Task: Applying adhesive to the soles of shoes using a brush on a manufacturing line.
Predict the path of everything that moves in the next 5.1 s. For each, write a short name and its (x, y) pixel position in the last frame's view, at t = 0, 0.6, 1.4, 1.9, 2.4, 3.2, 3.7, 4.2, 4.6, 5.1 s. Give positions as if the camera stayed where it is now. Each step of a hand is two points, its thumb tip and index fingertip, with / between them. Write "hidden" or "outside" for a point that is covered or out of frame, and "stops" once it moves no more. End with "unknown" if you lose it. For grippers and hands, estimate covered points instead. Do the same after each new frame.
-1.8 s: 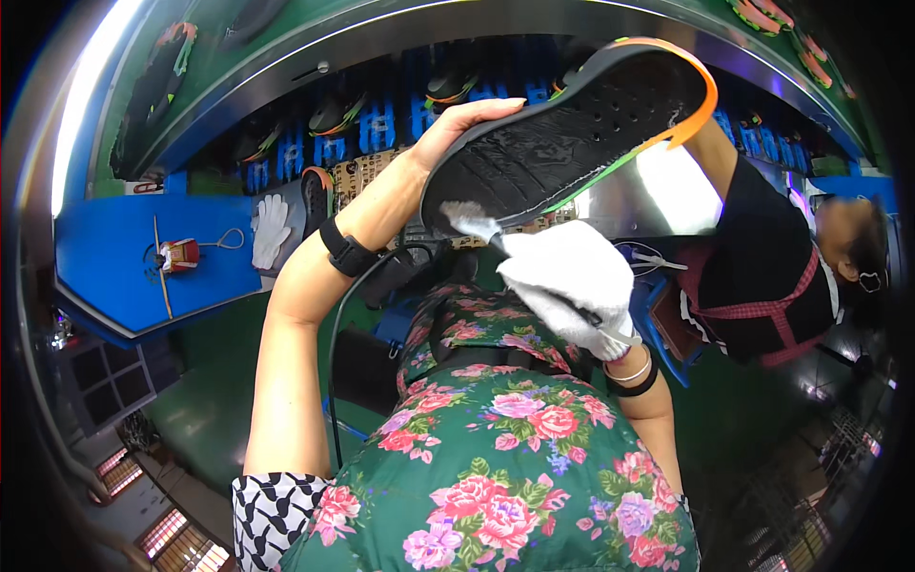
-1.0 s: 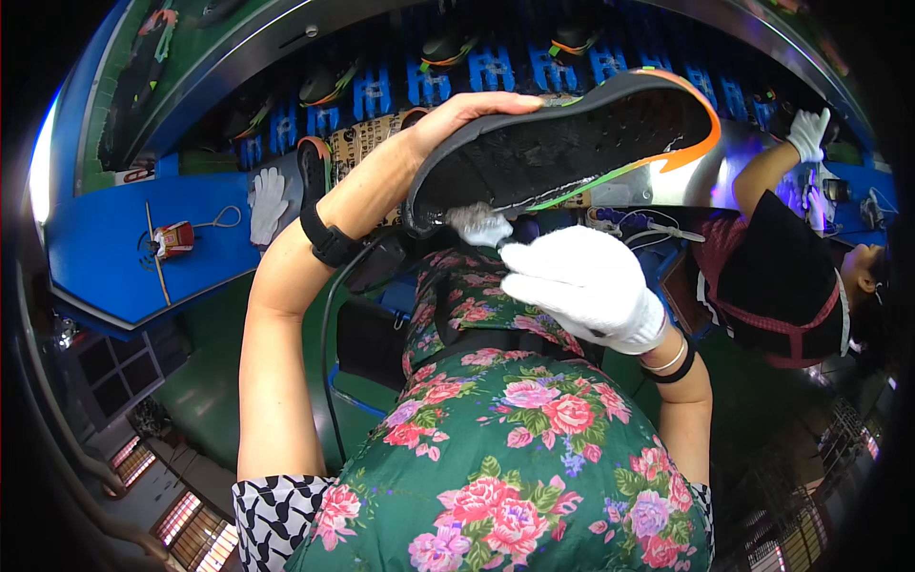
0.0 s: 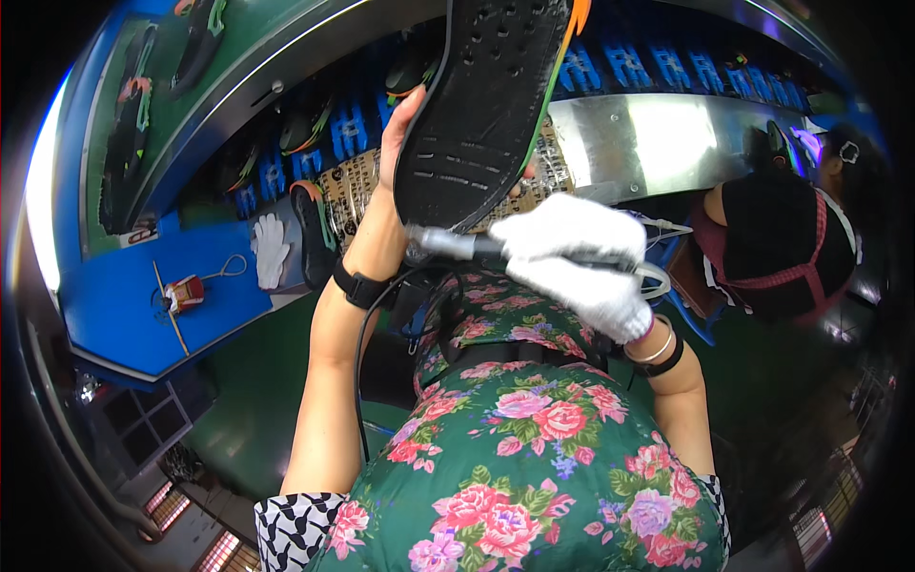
black shoe sole with orange and green trim: (483, 97) (440, 101) (469, 84) (407, 82) (260, 134) (225, 168) (278, 131) (349, 80) (333, 89) (307, 74)
glue brush with black handle and feed tube: (493, 250) (496, 222) hidden hidden hidden hidden hidden hidden hidden (594, 176)
left hand: (419, 85)/(510, 88) (396, 79)/(486, 76) (414, 62)/(492, 53) (361, 72)/(448, 48) (267, 39)/(372, 1) (233, 93)/(359, 38) (297, 38)/outside (334, 51)/(472, 10) (287, 108)/(411, 63) (271, 103)/(391, 50)
right hand: (518, 261)/(515, 245) (522, 243)/(516, 229) (419, 304)/(405, 274) (430, 295)/(426, 284) (452, 317)/(436, 305) (434, 314)/(434, 307) (400, 316)/(400, 249) (416, 300)/(403, 256) (448, 273)/(438, 233) (633, 172)/(608, 145)

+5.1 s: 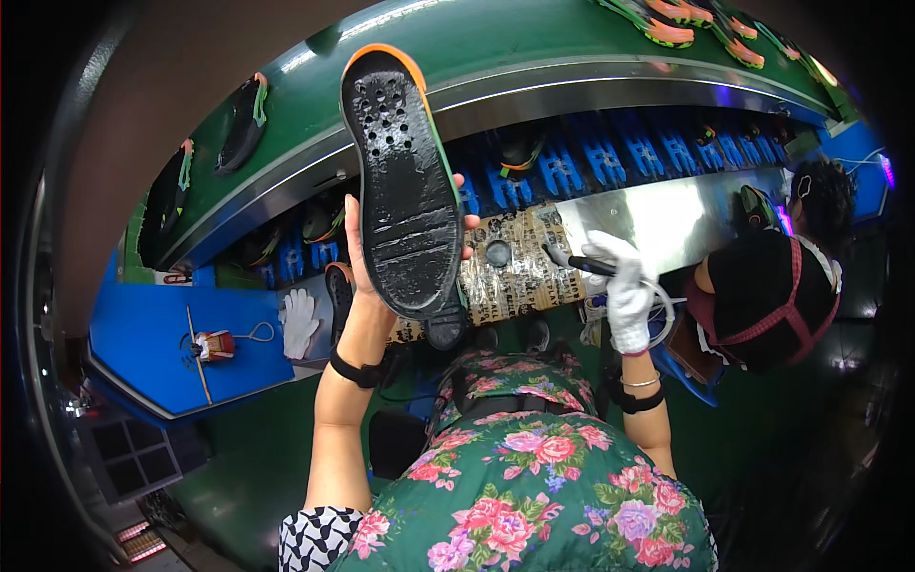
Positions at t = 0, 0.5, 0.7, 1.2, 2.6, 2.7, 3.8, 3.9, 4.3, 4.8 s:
black shoe sole with orange and green trim: (405, 186) (463, 204) (463, 210) (474, 204) (362, 74) (358, 73) (352, 79) stops
black shoe sole with orange and green trim: hidden hidden hidden hidden hidden hidden (513, 81) (496, 95) (533, 245) (513, 286)
glue brush with black handle and feed tube: (589, 265) (524, 279) (486, 305) (468, 330) (572, 250) (579, 250) (647, 274) (643, 265) (603, 259) (576, 268)
left hand: (347, 194)/(440, 165) (410, 205)/(484, 199) (410, 205)/(479, 201) (407, 205)/(463, 200) (373, 85)/(312, 66) (366, 88)/(302, 58) (492, 132)/(472, 119) (480, 174)/(448, 130) (515, 280)/(537, 255) (440, 271)/(545, 269)
right hand: (619, 258)/(599, 238) (542, 300)/(542, 281) (510, 328)/(497, 307) (495, 347)/(477, 336) (594, 256)/(586, 240) (599, 256)/(594, 241) (664, 287)/(662, 272) (652, 286)/(652, 266) (616, 287)/(617, 270) (587, 286)/(589, 272)

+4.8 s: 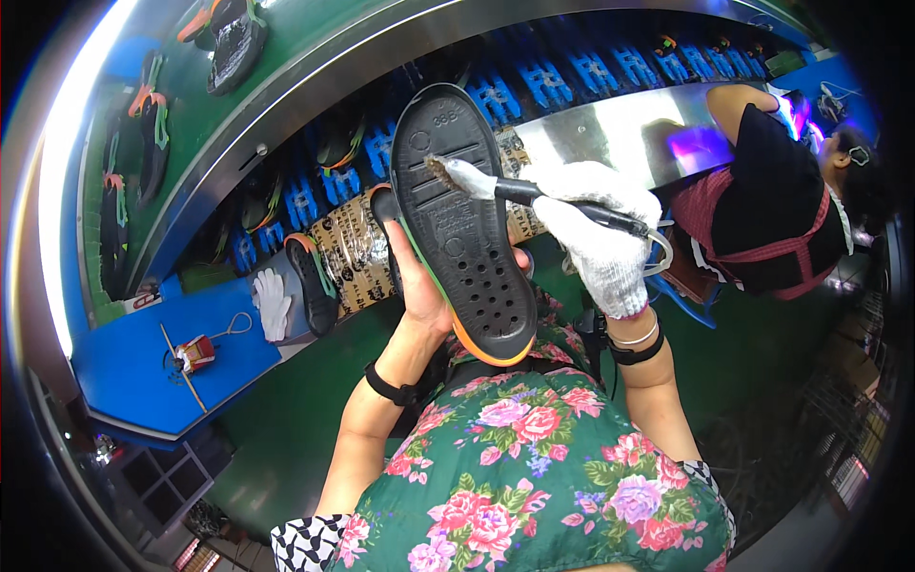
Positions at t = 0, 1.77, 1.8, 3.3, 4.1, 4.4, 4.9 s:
black shoe sole with orange and green trim: (460, 226) (440, 223) (440, 226) (379, 180) (332, 180) (320, 177) (306, 174)
glue brush with black handle and feed tube: (523, 193) (448, 197) (455, 181) (437, 283) (450, 275) (451, 279) (456, 269)
left hand: (376, 224)/(494, 201) (367, 236)/(439, 187) (367, 235)/(436, 182) (331, 221)/(437, 190) (284, 219)/(398, 169) (300, 209)/(395, 165) (291, 199)/(389, 166)
right hand: (541, 213)/(540, 196) (471, 237)/(462, 213) (480, 223)/(476, 198) (457, 314)/(441, 300) (471, 295)/(468, 280) (470, 303)/(461, 284) (474, 297)/(468, 275)

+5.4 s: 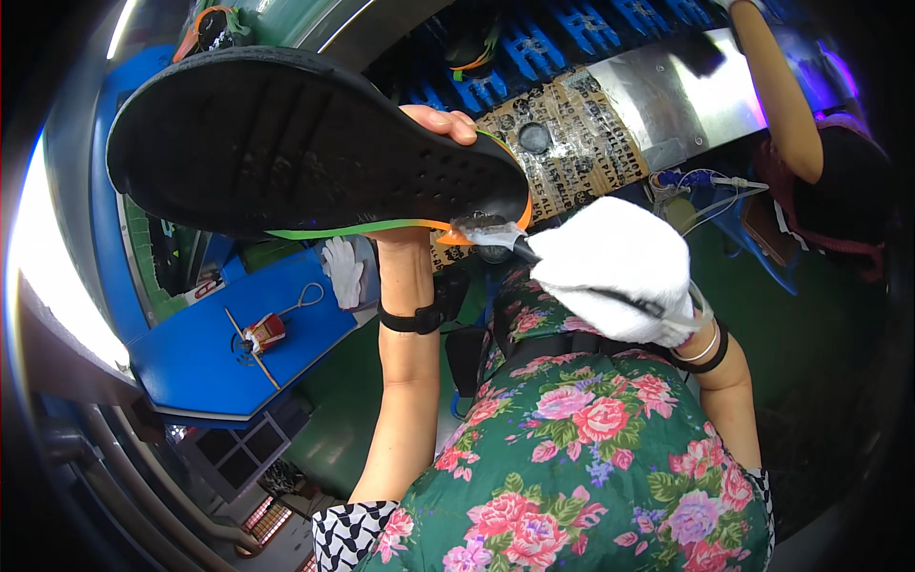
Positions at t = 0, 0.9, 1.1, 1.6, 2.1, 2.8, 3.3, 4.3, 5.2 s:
black shoe sole with orange and green trim: (326, 150) (330, 149) (331, 144) (337, 137) (378, 117) (473, 131) (533, 131) (508, 175) (522, 176)
glue brush with black handle and feed tube: (530, 252) (527, 253) (536, 248) (531, 253) (549, 238) (529, 257) (532, 252) (576, 200) (533, 144)
left hand: (323, 179)/(430, 122) (327, 191)/(431, 121) (340, 171)/(439, 121) (342, 184)/(443, 116) (342, 157)/(476, 123) (353, 114)/(525, 109) (442, 90)/(541, 120) (462, 179)/(522, 167) (459, 192)/(545, 159)
right hand: (558, 283)/(545, 268) (552, 295)/(532, 286) (564, 289)/(544, 280) (561, 297)/(535, 290) (574, 265)/(566, 246) (557, 299)/(537, 290) (561, 293)/(543, 283) (590, 236)/(585, 215) (568, 215)/(547, 174)

